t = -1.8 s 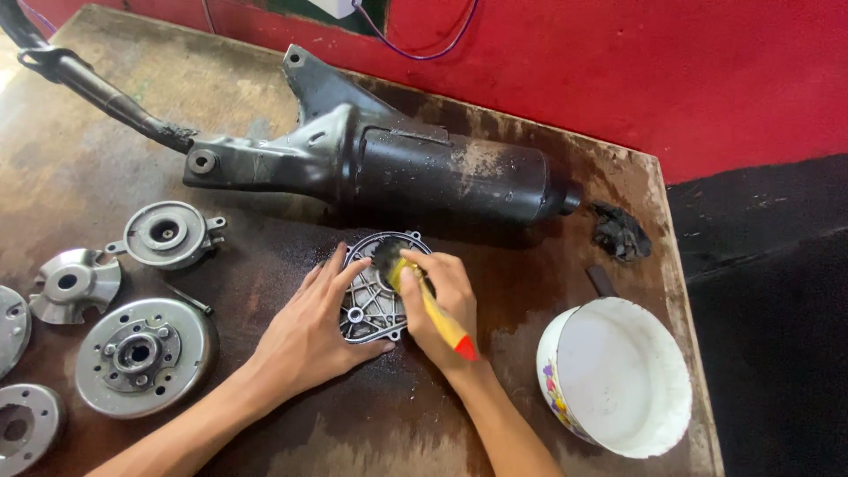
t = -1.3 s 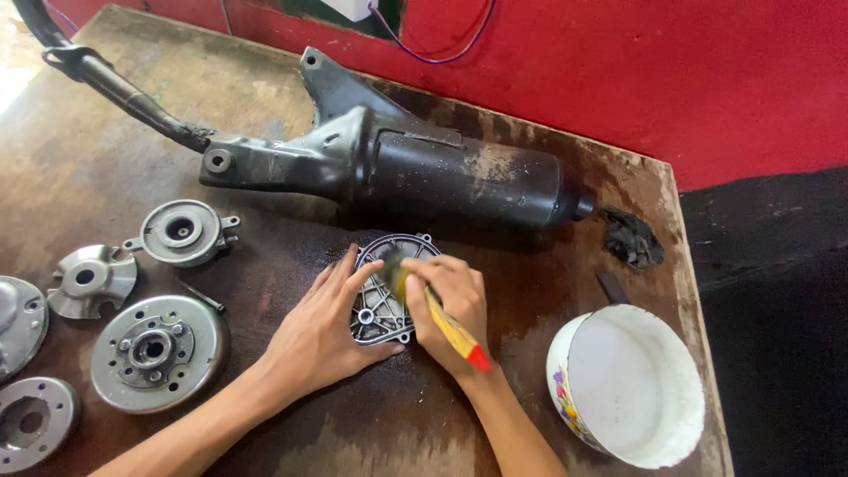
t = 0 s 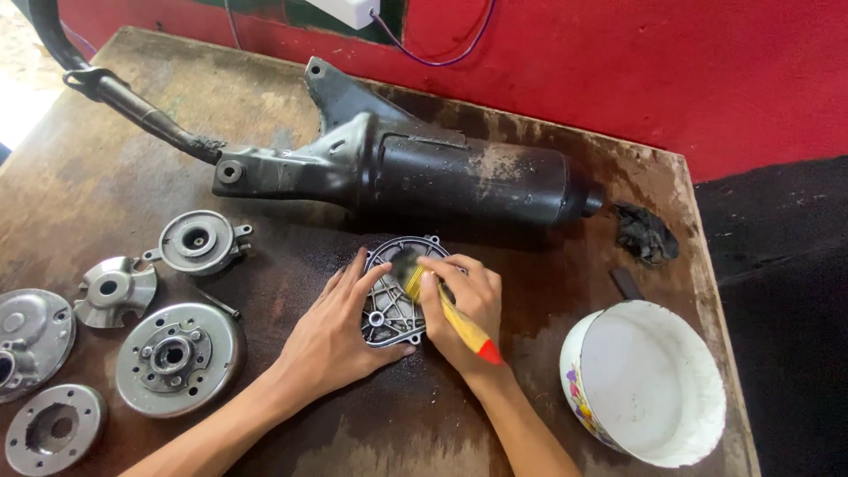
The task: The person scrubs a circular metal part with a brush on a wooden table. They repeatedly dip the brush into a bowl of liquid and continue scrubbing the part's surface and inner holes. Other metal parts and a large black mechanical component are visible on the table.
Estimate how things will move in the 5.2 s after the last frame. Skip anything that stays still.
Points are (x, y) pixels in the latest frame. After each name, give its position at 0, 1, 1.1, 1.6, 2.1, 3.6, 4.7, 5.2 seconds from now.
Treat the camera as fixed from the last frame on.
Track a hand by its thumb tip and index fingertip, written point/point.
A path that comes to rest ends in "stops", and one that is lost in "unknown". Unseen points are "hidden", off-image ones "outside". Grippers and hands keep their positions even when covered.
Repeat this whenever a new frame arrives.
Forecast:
yellow paintbrush with red tip: (445, 305) (664, 353) (720, 345) (699, 330) (434, 277) (432, 276) (436, 291) (448, 293)
left hand: (408, 354)/(384, 261) (400, 345)/(371, 254) (406, 339)/(376, 249) (404, 330)/(367, 239) (415, 346)/(377, 246) (412, 351)/(384, 249) (412, 352)/(387, 249) (417, 354)/(392, 253)
right hand: (427, 277)/(421, 261) (617, 297)/(635, 300) (679, 318)/(692, 322) (660, 288)/(664, 292) (416, 254)/(427, 255) (405, 257)/(411, 261) (412, 264)/(416, 266) (426, 263)/(427, 264)

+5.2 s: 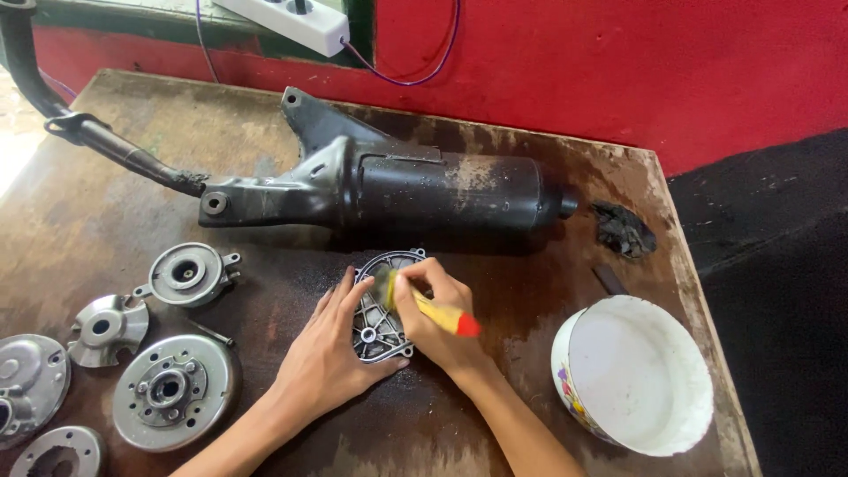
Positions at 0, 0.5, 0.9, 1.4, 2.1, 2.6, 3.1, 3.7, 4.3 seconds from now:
yellow paintbrush with red tip: (424, 305) (424, 307) (410, 320) (419, 317) (427, 299) (427, 303) (430, 305) (427, 310) (425, 326)
right hand: (401, 277)/(402, 278) (400, 277)/(400, 281) (384, 295)/(389, 297) (394, 289)/(394, 293) (408, 270)/(411, 277) (408, 275)/(408, 280) (408, 281)/(406, 287) (408, 284)/(409, 289) (402, 302)/(402, 299)

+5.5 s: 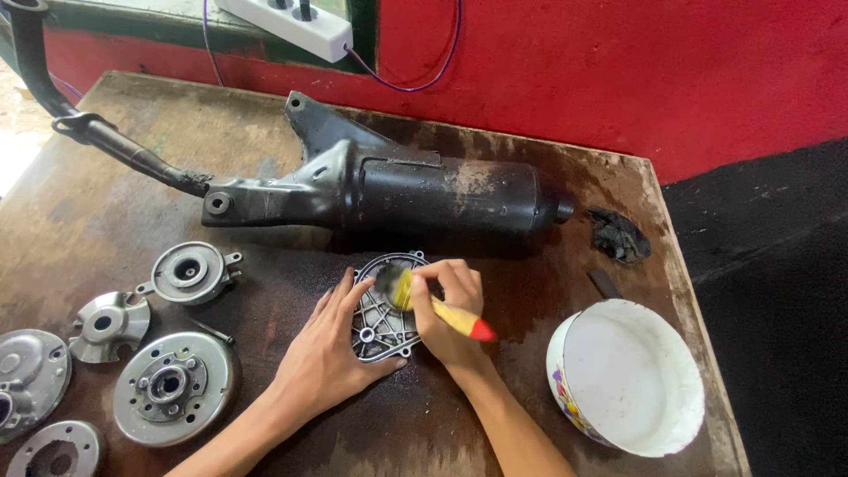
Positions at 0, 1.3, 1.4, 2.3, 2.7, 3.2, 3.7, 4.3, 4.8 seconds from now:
right hand: (420, 279)/(418, 283) (411, 282)/(410, 288) (405, 288)/(408, 290) (407, 288)/(408, 293) (410, 285)/(411, 287) (412, 280)/(412, 285) (421, 277)/(419, 277) (408, 295)/(408, 295) (413, 286)/(412, 291)

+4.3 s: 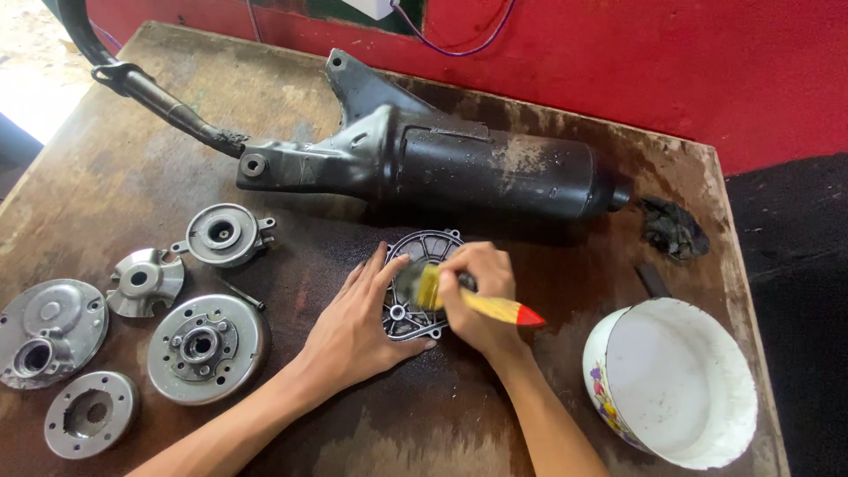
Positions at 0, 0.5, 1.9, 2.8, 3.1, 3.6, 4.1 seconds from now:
right hand: (448, 273)/(448, 273) (453, 265)/(452, 269) (446, 278)/(445, 279) (459, 256)/(457, 255) (455, 266)/(455, 271) (459, 261)/(457, 261) (463, 258)/(462, 257)

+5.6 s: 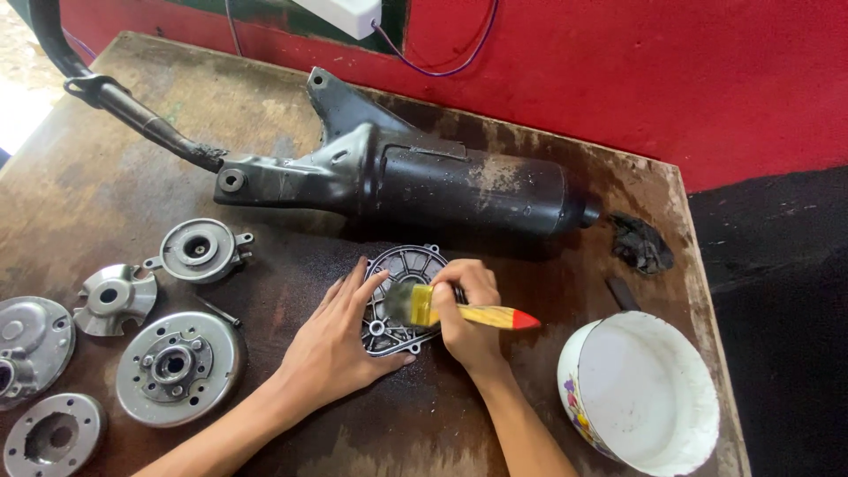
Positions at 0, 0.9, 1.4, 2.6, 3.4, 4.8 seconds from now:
yellow paintbrush with red tip: (460, 311) (452, 279) (432, 268) (421, 275) (439, 295) (481, 307)
right hand: (442, 287)/(438, 290) (418, 260)/(424, 252) (412, 252)/(417, 241) (392, 271)/(396, 263) (412, 285)/(413, 282) (464, 282)/(467, 283)

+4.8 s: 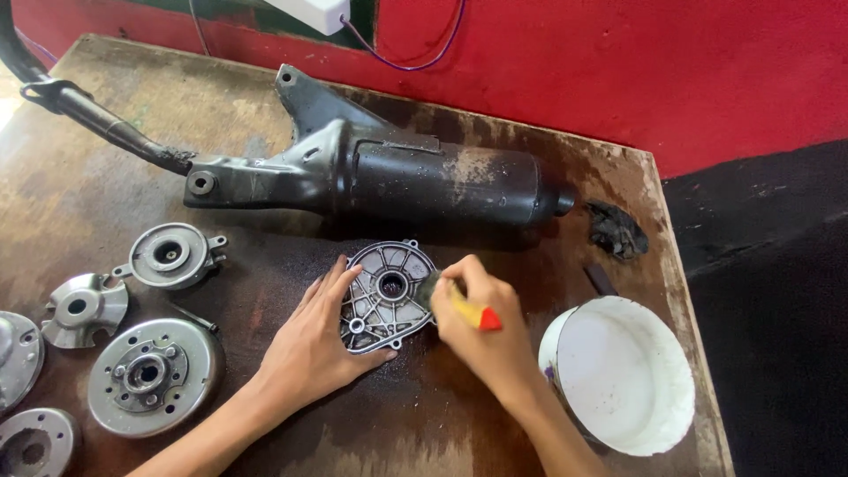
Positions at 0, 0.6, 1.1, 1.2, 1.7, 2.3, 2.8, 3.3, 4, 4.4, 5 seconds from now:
yellow paintbrush with red tip: (458, 305) (453, 319) (445, 324) (439, 323) (426, 333) (411, 280) (410, 276) (403, 283) (403, 287) (395, 298) (406, 282)
right hand: (440, 281)/(444, 282) (421, 298)/(423, 299) (428, 294)/(424, 297) (412, 303)/(415, 302) (394, 314)/(397, 312) (385, 260)/(388, 256) (382, 262)/(383, 255) (372, 274)/(376, 269) (375, 271)/(383, 262) (364, 287)/(370, 280) (381, 260)/(388, 256)

